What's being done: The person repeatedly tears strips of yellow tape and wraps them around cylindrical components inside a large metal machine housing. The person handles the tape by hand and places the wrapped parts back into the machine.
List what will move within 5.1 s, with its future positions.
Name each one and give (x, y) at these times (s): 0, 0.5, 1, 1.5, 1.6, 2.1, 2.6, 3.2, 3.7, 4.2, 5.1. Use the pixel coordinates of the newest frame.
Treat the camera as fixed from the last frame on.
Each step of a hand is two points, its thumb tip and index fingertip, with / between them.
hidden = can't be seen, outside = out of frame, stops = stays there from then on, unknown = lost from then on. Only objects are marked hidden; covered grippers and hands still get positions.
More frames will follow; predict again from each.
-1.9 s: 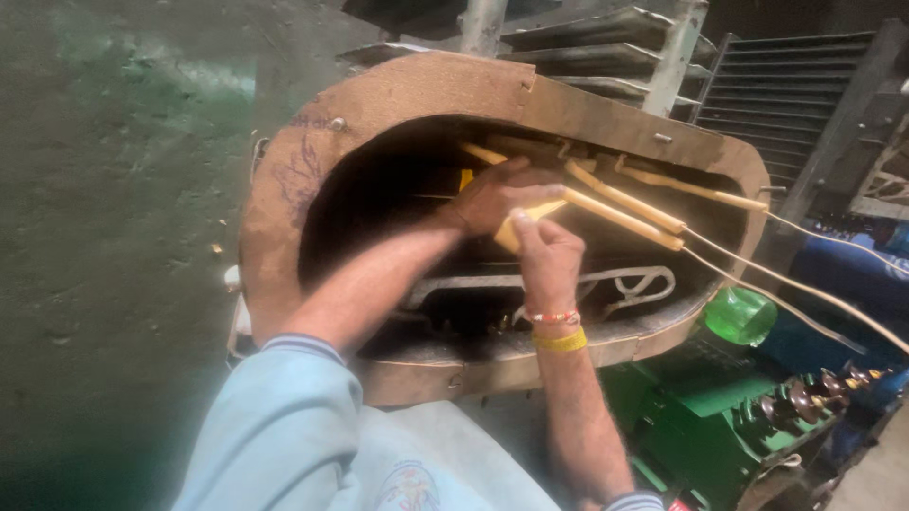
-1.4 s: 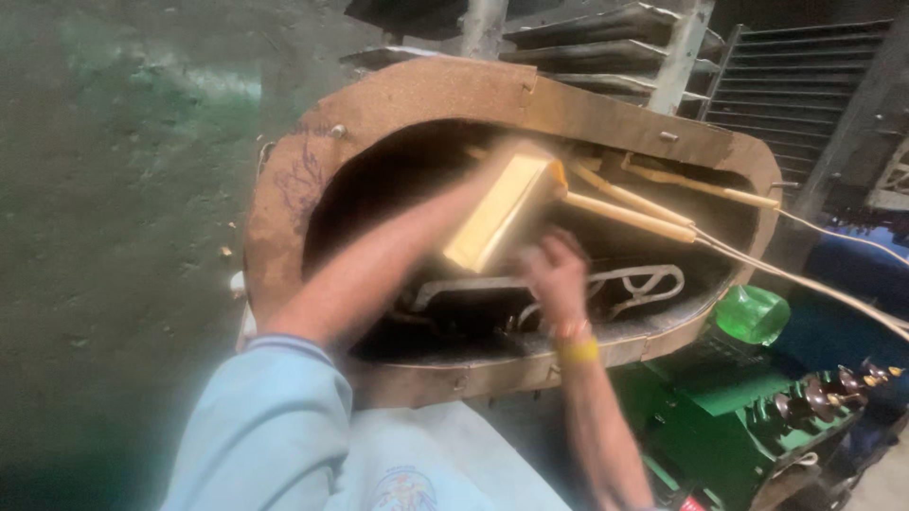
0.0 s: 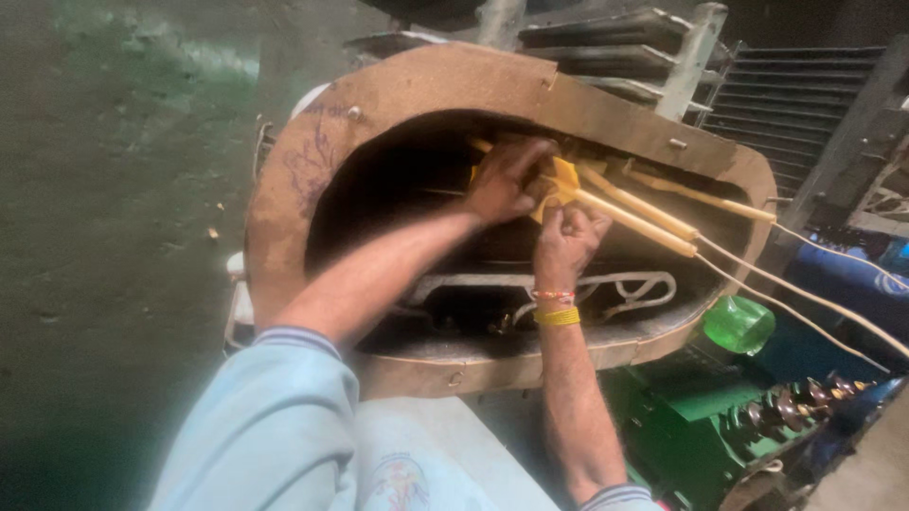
yellow paper tape strip: (558, 187) (514, 221) (504, 209) (554, 122) (560, 118) (617, 135) (595, 171) (529, 205) (514, 170) (555, 147) (537, 203)
lead wire with yellow paper sleeve: (650, 231) (646, 232) (637, 236) (635, 241) (634, 242) (611, 253) (642, 229) (650, 224) (646, 232) (624, 249) (648, 229)
left hand: (553, 184)/(560, 159) (546, 188)/(556, 182) (541, 199)/(548, 194) (556, 183)/(557, 175) (558, 183)/(557, 176) (553, 178)/(541, 178) (525, 186)/(547, 174) (537, 199)/(556, 175) (548, 182)/(553, 171) (547, 171)/(544, 167) (535, 181)/(558, 174)
right hand: (553, 200)/(553, 213) (523, 213)/(526, 214) (519, 201)/(512, 194) (548, 209)/(574, 192) (548, 204)/(566, 190) (542, 199)/(553, 194) (551, 189)/(552, 188) (549, 185)/(548, 187) (530, 238)/(542, 212) (533, 199)/(542, 186) (548, 191)/(544, 197)

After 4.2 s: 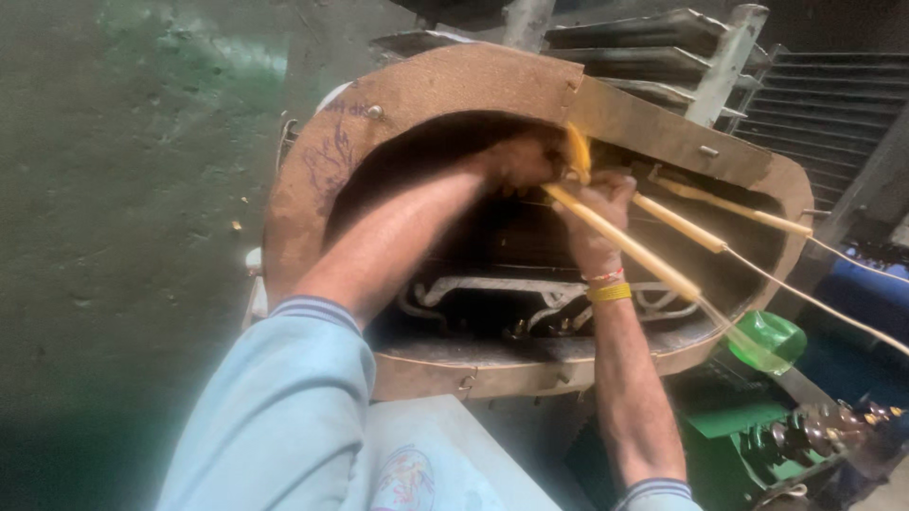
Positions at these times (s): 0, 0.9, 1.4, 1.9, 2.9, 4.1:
yellow paper tape strip: (578, 150) (558, 208) (540, 221) (540, 231) (597, 176) (575, 203)
lead wire with yellow paper sleeve: (646, 258) (673, 238) (663, 243) (662, 250) (640, 264) (673, 240)
left hand: (569, 175)/(566, 171) (556, 185)/(580, 178) (557, 192)/(579, 180) (547, 197)/(574, 183) (565, 189)/(561, 183) (549, 203)/(583, 188)
right hand: (554, 203)/(564, 190) (569, 196)/(565, 201) (570, 219)/(576, 238) (549, 202)/(554, 207) (560, 206)/(598, 196) (583, 201)/(578, 198)

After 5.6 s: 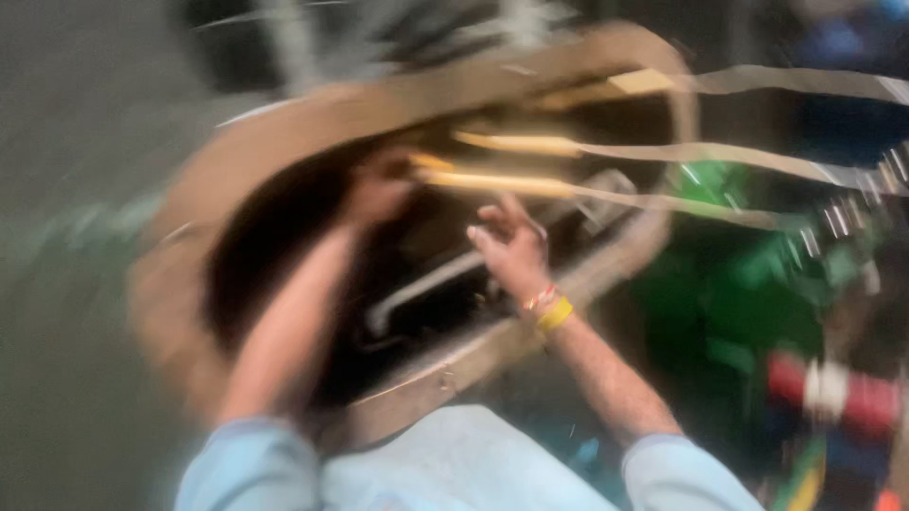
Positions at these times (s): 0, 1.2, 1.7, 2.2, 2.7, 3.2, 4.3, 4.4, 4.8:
yellow paper tape strip: (430, 165) (393, 171) (403, 168) (436, 163) hidden hidden hidden hidden hidden
lead wire with yellow paper sleeve: (518, 185) (482, 203) (493, 194) (540, 183) (551, 180) (569, 176) (492, 174) (490, 174) (502, 174)
left hand: (431, 169)/(426, 152) (398, 182)/(390, 145) (405, 179)/(396, 143) (436, 172)/(410, 117) (451, 161)/(419, 104) (455, 159)/(424, 104) (459, 173)/(448, 142) (458, 186)/(457, 156) (451, 176)/(469, 167)
right hand: (481, 231)/(498, 202) (664, 210)/(695, 205) (668, 210)/(703, 203) (459, 230)/(487, 187) (447, 151)/(459, 138) (451, 140)/(455, 133) (454, 152)/(458, 166) (460, 158)/(461, 171) (476, 150)/(487, 144)

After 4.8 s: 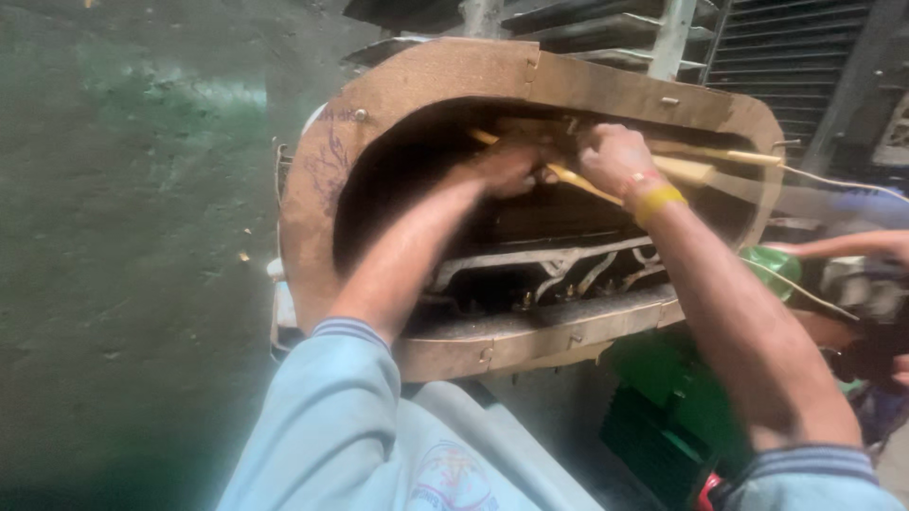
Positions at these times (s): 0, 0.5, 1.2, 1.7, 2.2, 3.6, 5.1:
lead wire with yellow paper sleeve: (596, 190) (606, 204) (638, 189) (655, 188) (624, 186) (404, 159) (375, 139)
left hand: (545, 174)/(564, 172) (537, 193)/(555, 169) (561, 174)/(552, 164) (531, 161)/(562, 130) (517, 139)/(573, 86) (421, 124)/(406, 123) (368, 139)/(356, 108)
right hand: (580, 160)/(590, 159) (559, 166)/(548, 188) (539, 229)/(536, 214) (545, 148)/(556, 154) (531, 243)/(536, 226) (428, 123)/(404, 101) (439, 119)/(427, 108)

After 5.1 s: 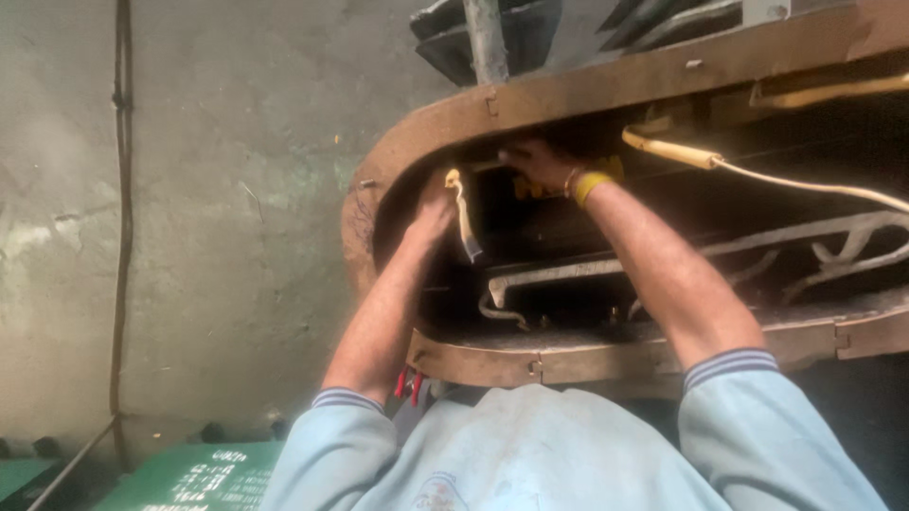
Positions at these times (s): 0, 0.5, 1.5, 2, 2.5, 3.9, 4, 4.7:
lead wire with yellow paper sleeve: (454, 185) (463, 170) (477, 161) (481, 161) (437, 190) (451, 186) (460, 185) (487, 161)
left hand: (456, 184)/(443, 163) (475, 186)/(469, 167) (495, 180)/(483, 161) (504, 183)/(498, 158) (468, 201)/(435, 173) (487, 181)/(465, 147) (494, 174)/(471, 156) (490, 164)/(468, 154)
right hand: (489, 156)/(490, 147) (455, 189)/(456, 161) (449, 183)/(448, 167) (467, 193)/(446, 142) (450, 190)/(451, 165) (440, 91)/(438, 61) (430, 107)/(434, 73) (554, 287)/(574, 160)

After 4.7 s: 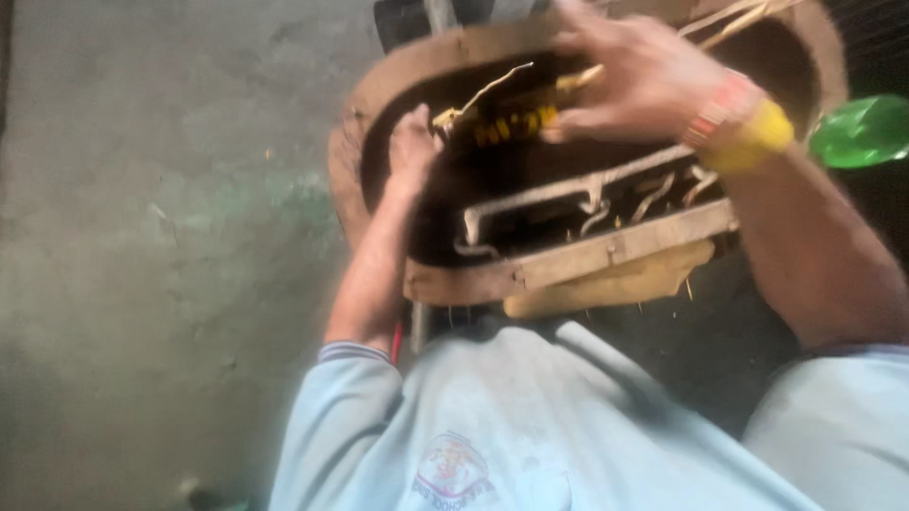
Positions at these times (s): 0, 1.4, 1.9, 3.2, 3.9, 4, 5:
long yellow paper tape strip: hidden hidden hidden (593, 426) (535, 408) (527, 404) (507, 419)
left hand: (448, 124)/(427, 117) (564, 309)/(568, 301) (568, 310)/(568, 304) (536, 446)/(537, 416) (448, 431)/(442, 424) (440, 431)/(433, 427) (419, 455)/(420, 452)
right hand: (553, 127)/(559, 19) (646, 277)/(629, 259) (640, 331)/(622, 288) (655, 423)/(638, 395) (629, 382)/(622, 377) (621, 379)/(614, 377) (596, 396)/(595, 382)

